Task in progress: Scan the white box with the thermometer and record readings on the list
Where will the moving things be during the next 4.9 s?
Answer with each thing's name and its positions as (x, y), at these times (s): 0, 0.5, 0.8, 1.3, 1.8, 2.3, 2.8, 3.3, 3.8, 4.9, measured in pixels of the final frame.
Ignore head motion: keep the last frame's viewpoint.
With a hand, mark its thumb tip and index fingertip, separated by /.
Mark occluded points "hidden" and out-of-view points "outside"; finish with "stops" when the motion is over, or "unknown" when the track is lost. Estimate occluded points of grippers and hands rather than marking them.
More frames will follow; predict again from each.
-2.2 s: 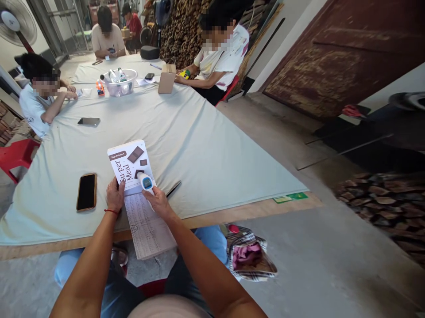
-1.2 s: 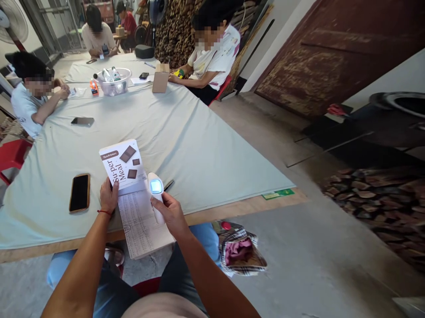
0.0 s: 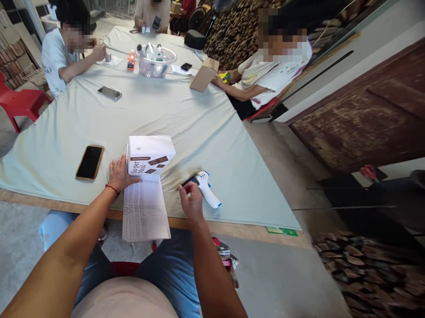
black pen: (188, 181) (170, 187) (172, 188) (164, 189) (162, 189) (162, 188) (162, 189) (162, 189) (162, 189) (171, 192)
right hand: (178, 185)/(178, 186) (157, 180)/(159, 182) (159, 182)/(159, 182) (151, 185)/(151, 186) (150, 185)/(150, 186) (150, 185)/(150, 187) (151, 185)/(150, 186) (151, 185)/(151, 186) (151, 185)/(152, 187) (163, 183)/(162, 181)

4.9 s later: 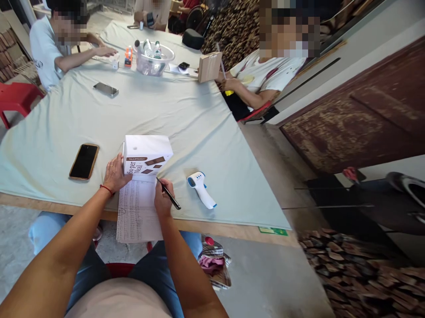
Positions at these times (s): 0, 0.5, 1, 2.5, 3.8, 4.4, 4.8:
white Su-per Meal box: hidden (140, 152) (138, 152) (138, 152) (143, 157) stops
white and blue infrared thermometer: (201, 189) (201, 189) (191, 179) (150, 175) (196, 184) (196, 192) (196, 192)
black pen: (169, 193) (166, 191) (169, 190) (169, 190) (169, 190) (187, 185) (160, 192)
right hand: (160, 184)/(159, 182) (179, 190)/(179, 179) (186, 184)/(185, 186) (145, 180)/(144, 184) (184, 188)/(184, 180) (170, 186)/(170, 187) (147, 187)/(147, 187)

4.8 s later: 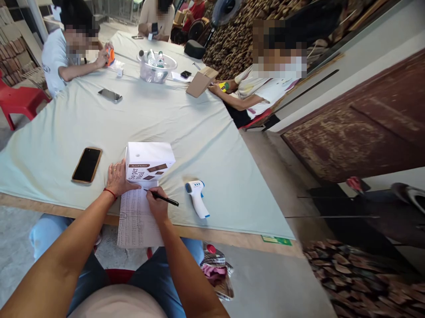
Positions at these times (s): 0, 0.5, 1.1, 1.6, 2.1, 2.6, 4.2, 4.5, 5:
white and blue infrared thermometer: (197, 197) (197, 197) (197, 197) (197, 197) (197, 197) (197, 197) (196, 189) (191, 189) (150, 179)
right hand: (149, 191)/(149, 192) (147, 191)/(147, 193) (148, 191)/(148, 193) (148, 191)/(148, 193) (149, 192)/(149, 193) (149, 191)/(149, 193) (182, 194)/(187, 185) (187, 193)/(189, 193) (145, 184)/(142, 186)

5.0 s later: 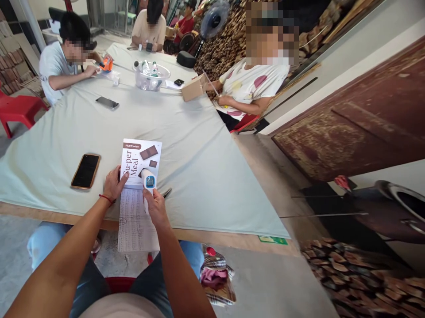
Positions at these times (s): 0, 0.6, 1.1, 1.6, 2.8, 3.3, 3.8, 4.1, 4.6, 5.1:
white Su-per Meal box: (141, 163) (141, 163) (139, 163) (138, 162) (145, 169) stops
white and blue infrared thermometer: (149, 184) (149, 184) (175, 190) (202, 193) (197, 204) stops
black pen: (166, 193) (166, 193) (166, 193) (166, 193) (179, 200) (162, 198) stops
right hand: (144, 188)/(141, 191) (144, 189)/(141, 189) (166, 194)/(166, 196) (194, 196)/(194, 197) (164, 196)/(164, 197) (147, 196)/(146, 196) stops

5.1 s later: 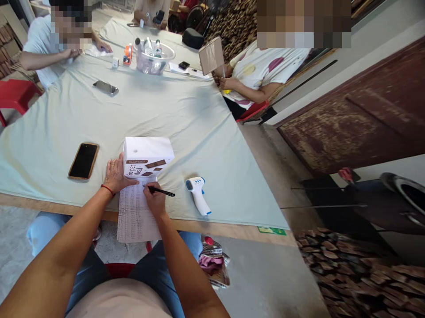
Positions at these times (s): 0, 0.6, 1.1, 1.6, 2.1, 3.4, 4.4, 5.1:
white Su-per Meal box: (147, 158) (147, 158) (147, 158) (147, 158) (141, 152) stops
white and blue infrared thermometer: (198, 194) (198, 194) (198, 194) (198, 194) (198, 194) (149, 177) (169, 185) (202, 187)
black pen: (160, 190) (160, 190) (163, 191) (163, 193) (160, 195) (165, 199) stops
left hand: (137, 183)/(124, 154) (137, 182)/(124, 155) (137, 183)/(124, 155) (133, 178)/(125, 155) (129, 166)/(122, 155) (125, 164)/(123, 158) (125, 163)/(122, 157) (133, 171)/(126, 158)
right hand: (146, 187)/(146, 187) (147, 187)/(146, 187) (148, 187)/(148, 186) (152, 186)/(150, 186) (173, 192)/(170, 184) (143, 181)/(144, 186) (159, 190)/(156, 188) (192, 190)/(198, 183)

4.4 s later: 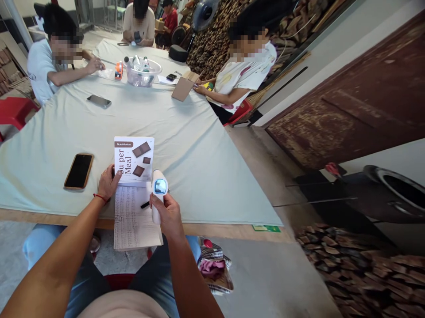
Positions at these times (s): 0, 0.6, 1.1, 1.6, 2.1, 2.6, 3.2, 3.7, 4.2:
white Su-per Meal box: (133, 160) (136, 161) (138, 162) (141, 168) stops
white and blue infrared thermometer: (159, 190) (195, 191) (196, 199) stops
black pen: (146, 204) (146, 204) (154, 193) (152, 197) (145, 195) stops
left hand: (120, 172)/(118, 166) (129, 179)/(121, 167) (129, 180)/(120, 165) (131, 190)/(121, 166) stops
right hand: (152, 195)/(150, 194) (187, 194)/(192, 187) (164, 197)/(162, 197) (142, 195)/(142, 194) stops

